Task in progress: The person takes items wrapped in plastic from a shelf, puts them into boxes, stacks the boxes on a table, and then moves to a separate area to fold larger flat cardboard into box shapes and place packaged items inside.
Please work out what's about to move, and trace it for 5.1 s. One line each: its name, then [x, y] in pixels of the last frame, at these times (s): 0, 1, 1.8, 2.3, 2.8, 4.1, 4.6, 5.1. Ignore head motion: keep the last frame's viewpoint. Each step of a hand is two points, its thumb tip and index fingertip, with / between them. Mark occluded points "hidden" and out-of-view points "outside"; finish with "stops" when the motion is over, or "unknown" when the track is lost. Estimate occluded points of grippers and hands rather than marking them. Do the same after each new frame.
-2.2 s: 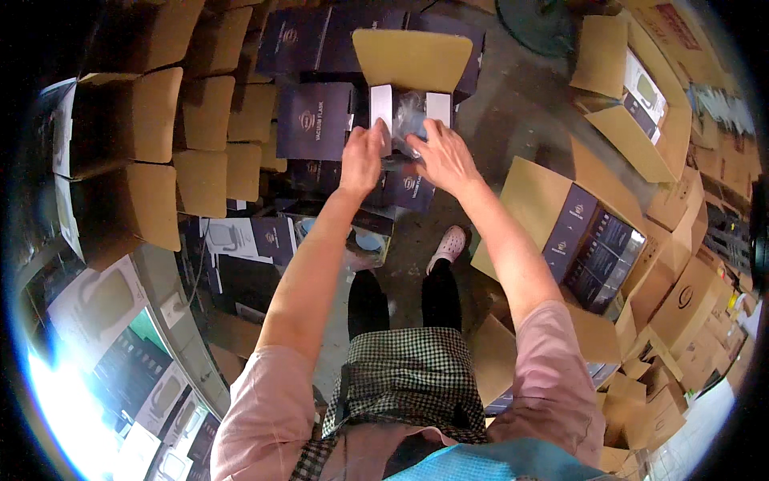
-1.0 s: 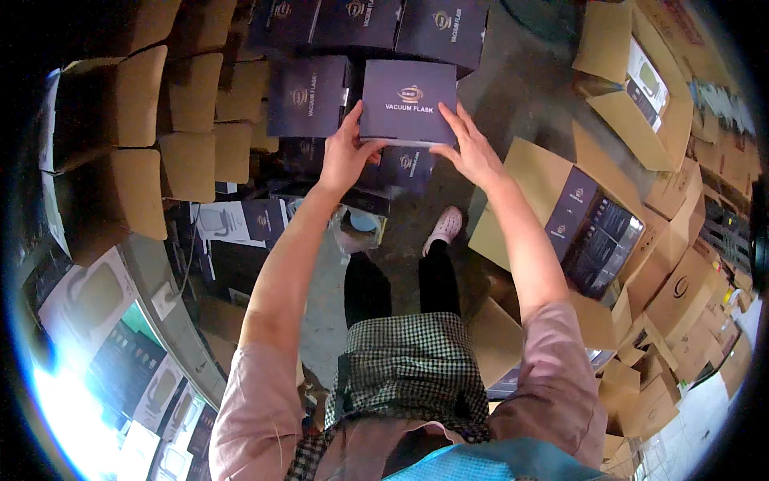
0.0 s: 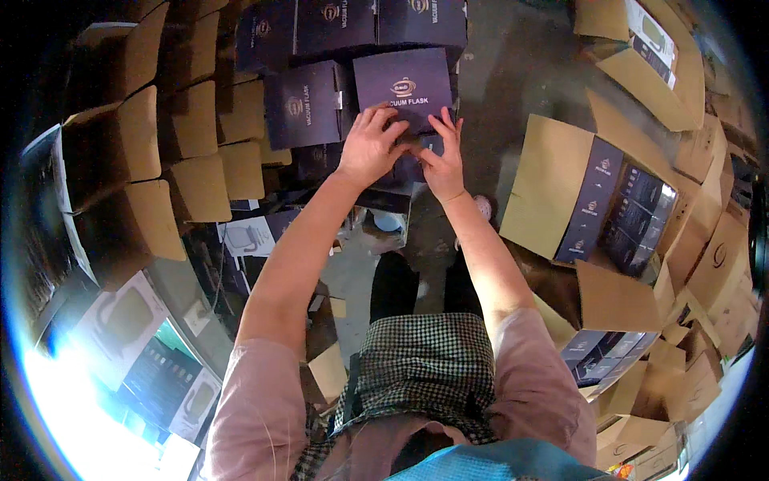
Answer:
purple vacuum flask box with tan scuff: [404, 90] [403, 92] [400, 94] outside outside outside stops
purple vacuum flask box with scuffed logo: [384, 222] [384, 222] hidden hidden hidden [391, 260] [212, 135] [194, 63]
left hand: [400, 139]/[401, 123] [392, 113]/[386, 80] [391, 126]/[354, 108] outside [456, 62]/[420, 56] [360, 257]/[349, 231] [187, 175]/[187, 175] [211, 66]/[231, 59]
right hand: [418, 150]/[415, 148] [413, 144]/[404, 127] [431, 116]/[448, 99] unknown

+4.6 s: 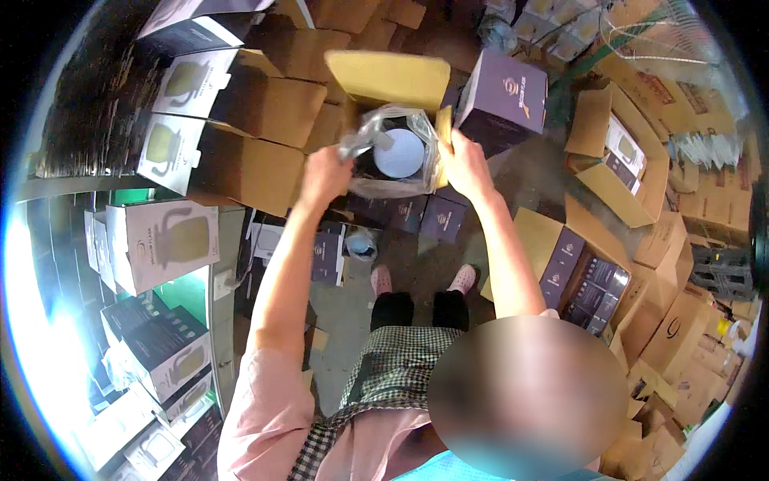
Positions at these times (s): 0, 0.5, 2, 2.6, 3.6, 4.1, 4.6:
purple vacuum flask box with scuffed logo: [392, 144] [396, 101] [396, 132] stops
left hand: [355, 155]/[345, 156] [415, 113]/[417, 114] [371, 158]/[367, 125] [372, 174]/[367, 140] [392, 174]/[394, 163] [396, 141]/[373, 97] [395, 141]/[371, 97]
right hand: [445, 144]/[451, 134] [408, 163]/[423, 121] [428, 175]/[430, 138] [416, 180]/[427, 137] [401, 182]/[403, 185] [387, 179]/[391, 156] [389, 180]/[390, 165]

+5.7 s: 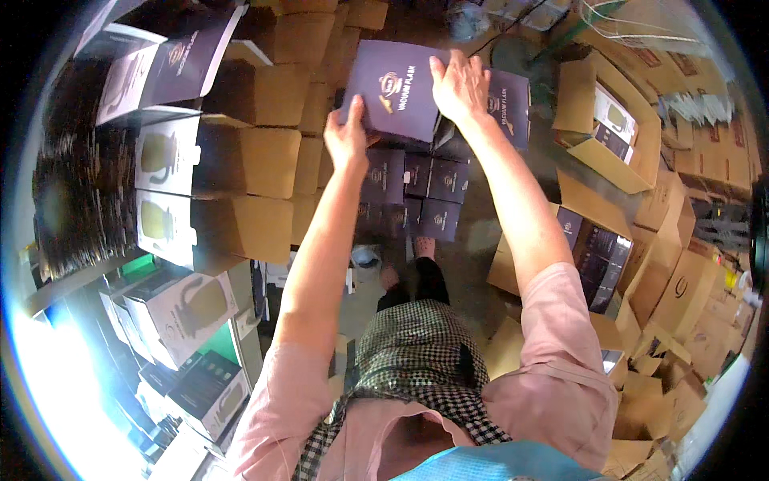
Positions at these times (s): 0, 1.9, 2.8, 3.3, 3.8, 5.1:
purple vacuum flask box with tan scuff: [507, 108] [507, 108] [507, 108] [507, 108] [474, 119] [481, 172]
purple vacuum flask box with scuffed logo: [394, 91] [418, 109] stops
purple vacuum flask box: [383, 177] [280, 225] [314, 70] [326, 94] [340, 113] [340, 113]
left hand: [355, 100]/[349, 106] [263, 265]/[264, 249] [289, 80]/[298, 88] [311, 108]/[287, 130] [423, 238]/[416, 243] [218, 451]/[216, 457]
right hand: [428, 61]/[449, 53] [350, 248]/[362, 182] [432, 101]/[449, 61] [459, 89]/[487, 62] [501, 114]/[526, 100] [191, 397]/[197, 369]

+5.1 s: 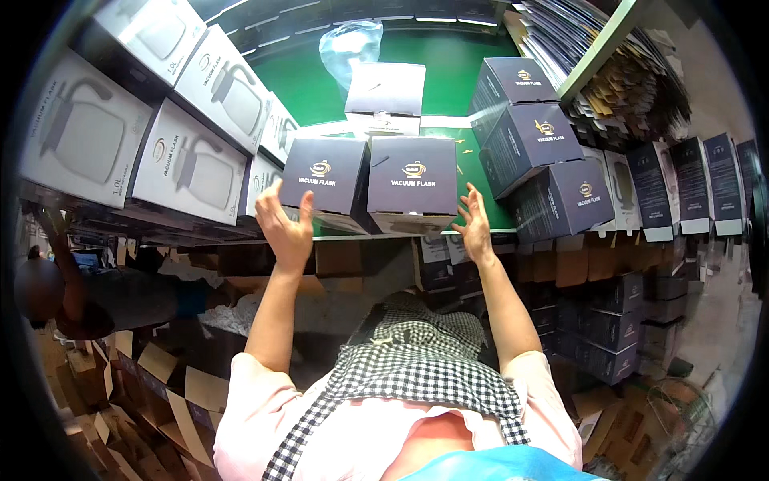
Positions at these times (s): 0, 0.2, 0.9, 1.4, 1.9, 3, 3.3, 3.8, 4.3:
purple vacuum flask box: [327, 183] [324, 182] [318, 194] [382, 284] [413, 228] [487, 349] [525, 409] [566, 357] [562, 345]
purple vacuum flask box: [412, 183] [412, 183] [412, 183] [412, 183] [412, 183] [490, 280] [524, 364] [568, 328] [564, 315]
purple vacuum flask box: [386, 97] [386, 97] [386, 97] [386, 97] [386, 97] [474, 224] [531, 327] [571, 303] [568, 283]
left hand: [312, 195]/[281, 184] [289, 183]/[282, 186] [275, 216]/[290, 212] [351, 317]/[341, 298] [380, 262]/[375, 238] [435, 162]/[428, 162] [519, 305]/[507, 294] [560, 285]/[551, 270] [552, 289]/[541, 277]
right hand: [478, 194]/[470, 185] [477, 191]/[470, 179] [352, 216]/[362, 208] [417, 308]/[423, 287] [449, 255]/[452, 242] [505, 377]/[497, 353] [516, 420]/[508, 404] [556, 371]/[551, 360] [553, 365]/[548, 350]

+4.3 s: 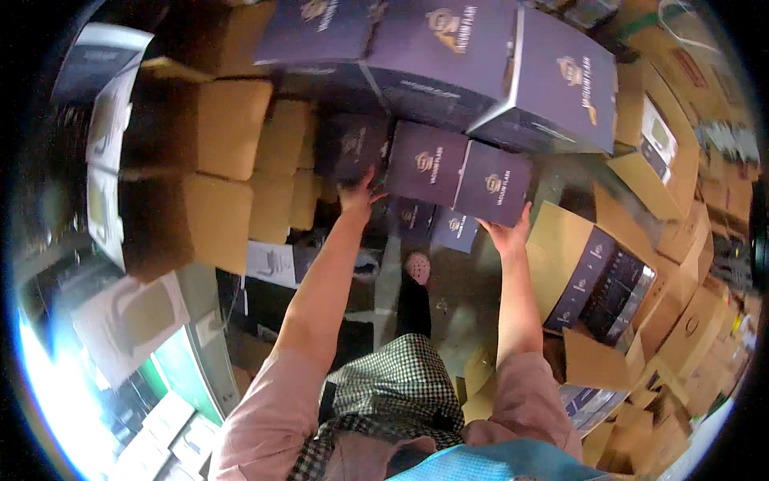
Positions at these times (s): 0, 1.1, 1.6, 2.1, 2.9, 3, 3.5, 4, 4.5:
purple vacuum flask box: [353, 147] hidden [338, 165] [338, 165] hidden hidden hidden hidden hidden
purple vacuum flask box: hidden [75, 291] [98, 371] [249, 351] [296, 140] stops
purple vacuum flask box with yellow mark: hidden [85, 320] [122, 410] [367, 411] [417, 175] [419, 159] [372, 208] stops
purple vacuum flask box: [130, 322] [103, 302] [157, 417] outside [549, 202] [551, 194] [528, 227] stops
left hand: [370, 168]/[356, 169] [80, 299]/[91, 277] [100, 360]/[104, 340] [211, 311]/[236, 291] [354, 196]/[394, 181] [368, 196]/[397, 192] [319, 366]/[319, 358] [122, 325]/[130, 336] [125, 323]/[131, 323]
right hand: [532, 201]/[504, 190] [119, 276]/[133, 252] [200, 409]/[202, 363] [547, 360]/[541, 335] [552, 214]/[531, 207] [553, 222]/[533, 215] [509, 242]/[502, 237] [262, 318]/[265, 312] [273, 355]/[280, 349]

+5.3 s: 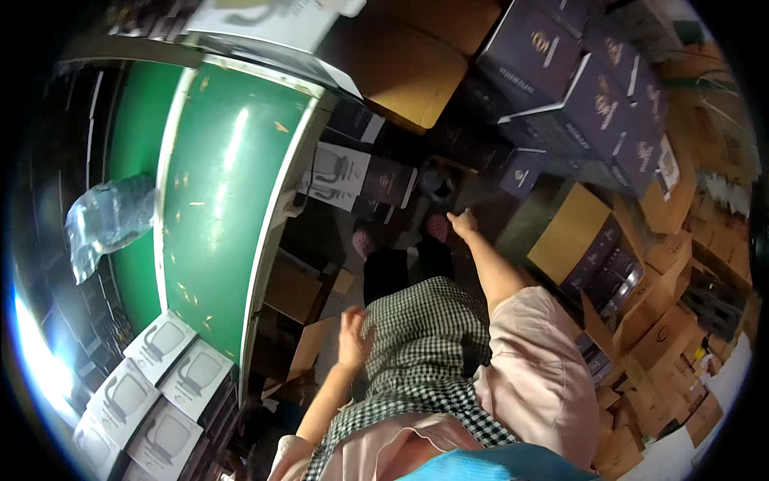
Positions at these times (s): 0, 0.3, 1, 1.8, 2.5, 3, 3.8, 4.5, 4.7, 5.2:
purple vacuum flask box: [441, 183] [442, 177] [476, 220] [103, 326] [95, 302] [104, 286] [99, 324] [97, 317] stops
left hand: [367, 326]/[364, 310] [361, 320]/[357, 312] [402, 254]/[384, 237] [113, 331]/[106, 315] [123, 267]/[106, 249] [137, 278]/[104, 253] [136, 316]/[125, 295] [145, 303]/[126, 301] [157, 303]/[136, 301] [155, 306]/[136, 295]
right hand: [447, 213]/[465, 206] [451, 190]/[463, 189] [493, 247]/[497, 246] [121, 252]/[110, 217] [132, 281]/[126, 267] [92, 245]/[63, 179] [142, 294]/[113, 257] [146, 278]/[123, 255] [157, 284]/[128, 261] [157, 287]/[122, 248]

